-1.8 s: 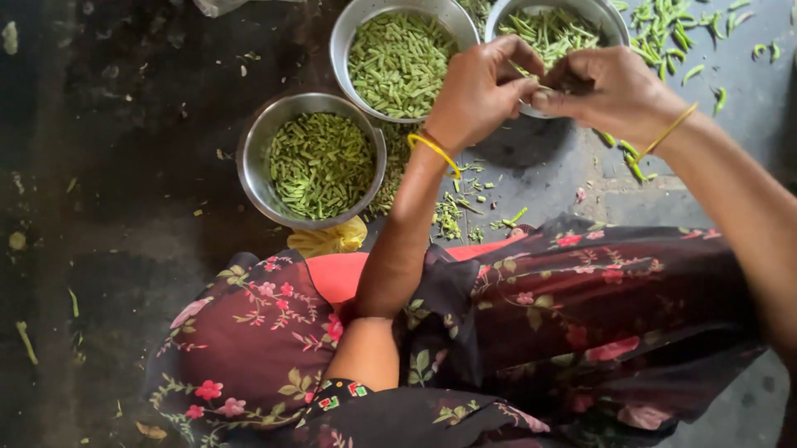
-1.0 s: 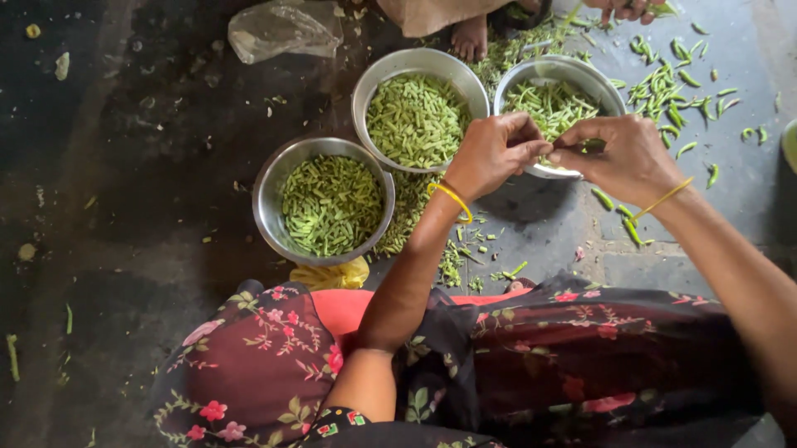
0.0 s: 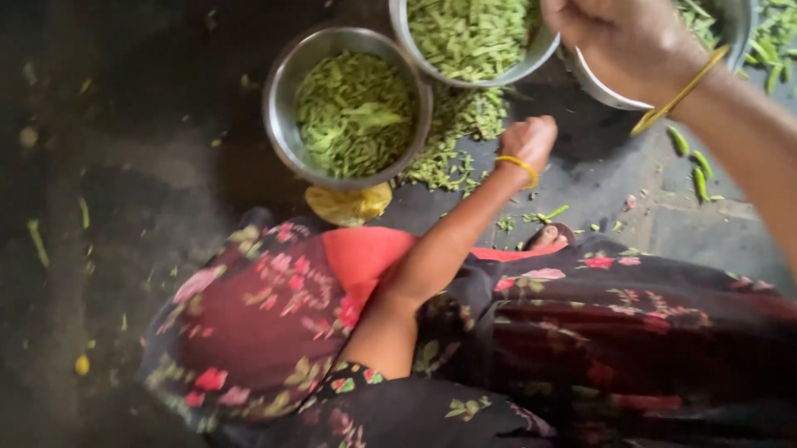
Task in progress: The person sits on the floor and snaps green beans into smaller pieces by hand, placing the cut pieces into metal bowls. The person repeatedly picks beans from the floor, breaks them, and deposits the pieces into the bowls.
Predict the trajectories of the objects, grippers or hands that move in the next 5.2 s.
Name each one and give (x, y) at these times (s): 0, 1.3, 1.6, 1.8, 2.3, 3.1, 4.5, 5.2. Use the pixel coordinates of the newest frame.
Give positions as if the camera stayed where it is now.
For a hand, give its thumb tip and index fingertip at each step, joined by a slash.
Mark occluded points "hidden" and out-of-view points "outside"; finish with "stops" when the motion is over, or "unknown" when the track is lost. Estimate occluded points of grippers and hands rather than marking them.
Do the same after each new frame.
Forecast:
bunch of whole green beans: hidden (645, 64) (682, 89) (661, 122) (584, 141) (572, 147) (587, 139) (587, 139)
green bean: hidden hidden hidden hidden hidden (519, 149) (558, 155) (553, 150)
left hand: (540, 134)/(540, 134) (534, 190)/(550, 154) (528, 191)/(544, 154) (488, 160)/(485, 119) (511, 149)/(510, 107) (512, 156)/(509, 149) (549, 164)/(550, 163) (544, 157)/(550, 151)
right hand: (556, 12)/(567, 25) (617, 79)/(633, 68) (695, 96)/(689, 97) (663, 133)/(663, 123) (592, 152)/(603, 127) (574, 179)/(580, 165) (570, 158)/(578, 158) (568, 159)/(575, 144)

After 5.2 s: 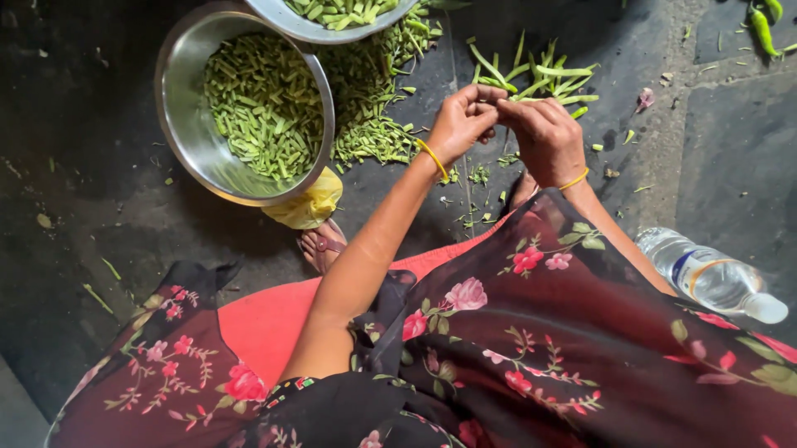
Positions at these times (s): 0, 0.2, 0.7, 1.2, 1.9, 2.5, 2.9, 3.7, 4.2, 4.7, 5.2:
green bean: (496, 107) (505, 110) (519, 100) (506, 124) (506, 117) (501, 129) (509, 121) (515, 110) (524, 111) (498, 133) (504, 136)
left hand: (497, 111)/(504, 100) (500, 117)/(500, 106) (515, 107)/(520, 104) (510, 107)/(520, 111) (501, 119)/(511, 104) (501, 125)/(499, 121) (504, 126)/(505, 117) (506, 109)/(517, 116) (505, 111)/(514, 112) (491, 130)/(494, 129) (502, 136)/(503, 136)
right hand: (508, 120)/(505, 103) (514, 111)/(515, 105) (530, 100)/(533, 102) (533, 103)/(534, 97) (502, 132)/(517, 115) (503, 134)/(513, 124) (512, 131)/(517, 123) (574, 90)/(559, 91) (522, 112)/(528, 104) (501, 140)/(511, 126) (511, 139)/(515, 132)

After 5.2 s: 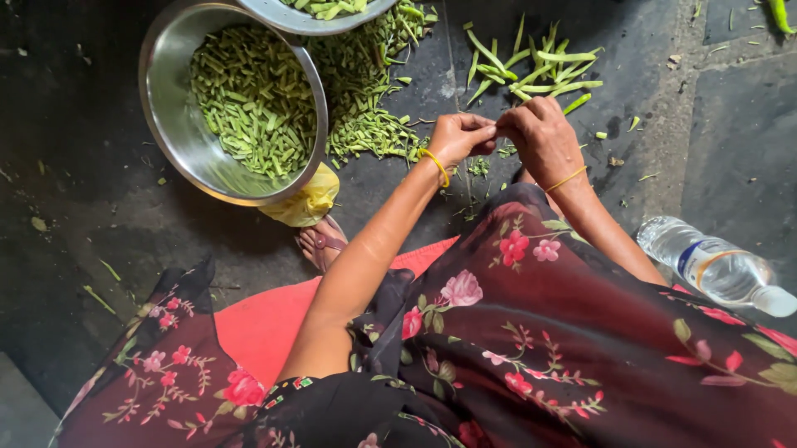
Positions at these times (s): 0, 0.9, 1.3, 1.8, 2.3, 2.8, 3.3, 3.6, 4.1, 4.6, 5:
few green bean pods: hidden (474, 72) (489, 70) (504, 67) (554, 124) (541, 48) (473, 29) (508, 14) (493, 36) (477, 59) (545, 77)
left hand: (493, 128)/(495, 128) (498, 119)/(487, 108) (478, 73)/(481, 60) (499, 77)/(510, 89) (599, 120)/(609, 117) (570, 49)/(641, 46) (539, 16)/(553, 5) outside outside outside (536, 54)/(541, 19)
right hand: (503, 130)/(505, 123) (610, 90)/(600, 87) (580, 110)/(569, 110) (552, 96)/(545, 79) (639, 145)/(684, 92) (707, 83)/(746, 36) (562, 78)/(590, 45) (559, 40)/(569, 30) (497, 108)/(519, 105) (501, 106)/(504, 72) (553, 124)/(567, 97)

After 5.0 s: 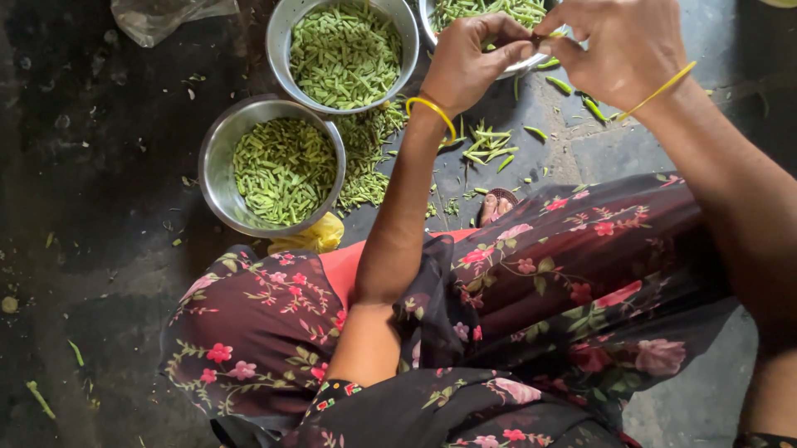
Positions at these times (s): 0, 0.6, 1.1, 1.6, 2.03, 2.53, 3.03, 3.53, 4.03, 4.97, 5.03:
few green bean pods: (543, 39) (535, 7) (537, 4) (528, 42) outside (540, 18) (546, 15) (547, 13) (552, 11) outside outside
left hand: (530, 48)/(526, 42) (521, 14)/(533, 14) (525, 15)/(537, 10) (529, 10)/(534, 17) outside/(501, 13) (527, 7)/(529, 11) (533, 26)/(536, 9) (539, 18)/(539, 3) (540, 15)/(554, 11) outside outside
right hand: (551, 47)/(555, 34) (553, 11)/(558, 22) outside (554, 9)/(591, 11) (519, 51)/(553, 57) (558, 35)/(566, 21) (565, 23)/(573, 17) (565, 17)/(574, 17) unknown

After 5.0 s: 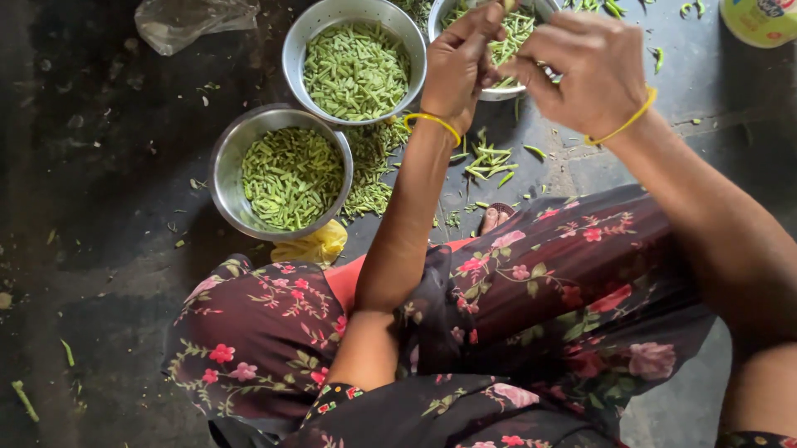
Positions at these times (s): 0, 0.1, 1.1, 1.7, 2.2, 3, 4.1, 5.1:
few green bean pods: (507, 6) (517, 8) (505, 58) (527, 23) hidden hidden (525, 41) (513, 36)
left hand: (492, 17)/(504, 11) (501, 23)/(511, 14) (523, 45)/(520, 38) (513, 32)/(525, 33) (483, 76)/(520, 44) (509, 45)/(516, 37) (517, 49)/(515, 38) (500, 24)/(511, 22)
right hand: (508, 64)/(541, 64) (518, 53)/(548, 50) (550, 44)/(555, 50) (546, 23)/(557, 34) outside/(599, 17) (557, 40)/(574, 49) (554, 45)/(548, 44) (540, 46)/(550, 41)

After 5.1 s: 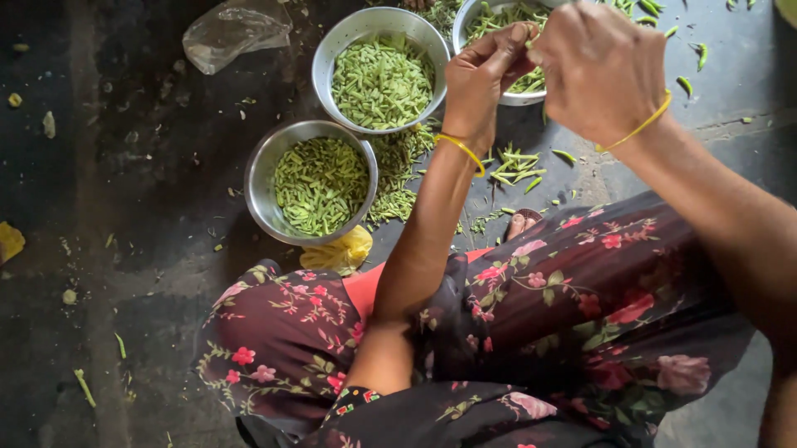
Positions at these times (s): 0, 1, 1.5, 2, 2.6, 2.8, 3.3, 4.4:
few green bean pods: (528, 45) (534, 55) (544, 41) hidden hidden hidden hidden hidden
long green bean: (464, 160) (464, 160) (464, 160) (464, 160) (464, 160) (461, 138) (495, 106) (479, 12)
left hand: (516, 33)/(527, 30) (527, 57)/(526, 46) (536, 43)/(544, 36) (540, 80)/(545, 88) (458, 171)/(455, 154) (452, 168)/(452, 154) (490, 140)/(495, 136) (509, 64)/(513, 53)
right hand: (554, 54)/(564, 49) (563, 54)/(566, 57) (571, 46)/(577, 50) (646, 49)/(643, 59) (603, 41)/(583, 54) (583, 29)/(562, 49) (566, 52)/(558, 66) (568, 31)/(572, 23)

